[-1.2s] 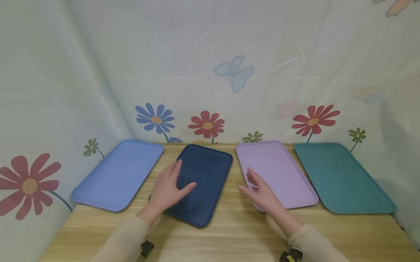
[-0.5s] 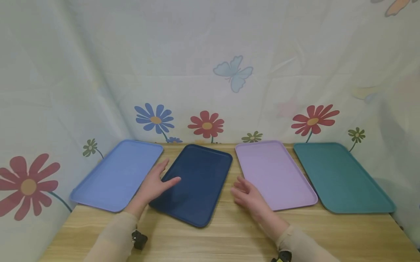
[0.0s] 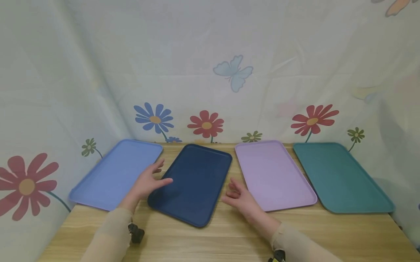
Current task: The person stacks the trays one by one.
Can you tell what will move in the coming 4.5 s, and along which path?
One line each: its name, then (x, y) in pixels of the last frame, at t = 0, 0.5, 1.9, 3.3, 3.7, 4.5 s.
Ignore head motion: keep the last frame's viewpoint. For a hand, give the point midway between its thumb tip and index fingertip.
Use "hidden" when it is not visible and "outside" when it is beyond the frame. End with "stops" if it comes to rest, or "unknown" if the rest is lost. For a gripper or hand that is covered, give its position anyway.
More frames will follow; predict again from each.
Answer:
dark navy blue tray: (192, 182) (192, 182) (192, 182) (198, 179) (199, 179) (202, 177)
left hand: (165, 168) (163, 172) (160, 179) (165, 184) (166, 184) (169, 185)
right hand: (223, 187) (217, 190) (214, 195) (223, 186) (225, 184) (228, 182)

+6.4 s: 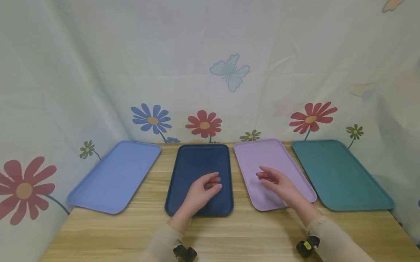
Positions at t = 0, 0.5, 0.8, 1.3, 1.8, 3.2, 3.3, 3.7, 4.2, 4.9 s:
left hand: (216, 178) (227, 184) (233, 187) (243, 189) (247, 190) (249, 192) (249, 192) (248, 194) (248, 194) (246, 191)
right hand: (255, 173) (268, 170) (273, 168) (283, 163) (286, 160) (282, 170) stops

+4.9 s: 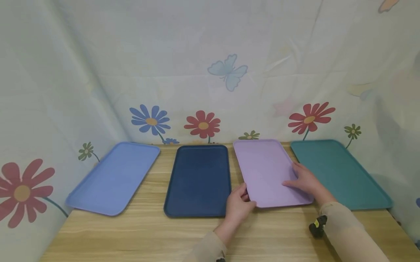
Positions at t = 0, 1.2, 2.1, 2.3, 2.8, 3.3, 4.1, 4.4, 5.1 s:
light purple tray: (271, 172) (268, 171) (262, 172) (259, 170) (251, 170) (241, 171) (227, 172) (221, 173) (210, 173)
left hand: (245, 191) (241, 187) (231, 185) (227, 185) (217, 186) (206, 188) (191, 192) (185, 193) (173, 193)
right hand: (282, 172) (283, 172) (278, 173) (276, 172) (269, 170) (262, 171) (248, 172) (243, 172) (234, 173)

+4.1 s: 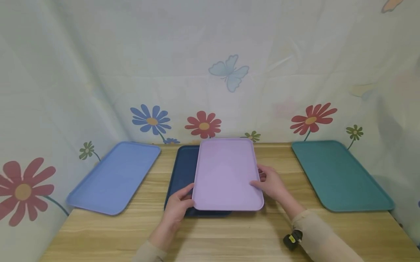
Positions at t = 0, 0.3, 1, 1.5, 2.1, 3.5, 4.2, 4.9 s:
light purple tray: (227, 172) (222, 173) (210, 173) (203, 174) (201, 176) stops
left hand: (191, 192) (185, 193) (173, 193) (166, 194) stops
right hand: (249, 172) (243, 173) (234, 173) (228, 175) (225, 176) stops

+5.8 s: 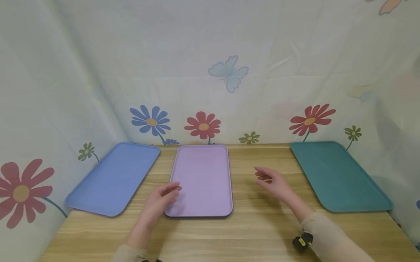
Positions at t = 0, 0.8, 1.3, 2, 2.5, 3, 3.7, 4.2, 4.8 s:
teal green tray: (338, 175) (338, 175) (338, 175) (338, 175) (338, 175) (338, 175) (338, 175) (338, 175) (325, 175)
left hand: (176, 186) (201, 186) (218, 188) (239, 193) (253, 196) (264, 199) (273, 199) (280, 196) (281, 194)
right hand: (250, 173) (276, 170) (287, 169) (304, 171) (316, 173) (331, 172) (333, 186) (327, 193) (315, 194)

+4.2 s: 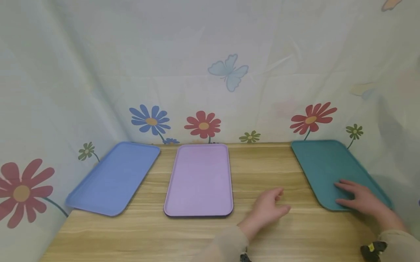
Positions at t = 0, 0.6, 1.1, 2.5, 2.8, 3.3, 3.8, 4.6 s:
teal green tray: (339, 175) (326, 174) (316, 175) (311, 177) stops
left hand: (281, 195) (281, 194) (281, 192) (280, 188) (280, 187) (279, 187) (280, 189) (281, 190)
right hand: (328, 192) (316, 193) (307, 195) (328, 174) (335, 172) (337, 175) (333, 178) (332, 178)

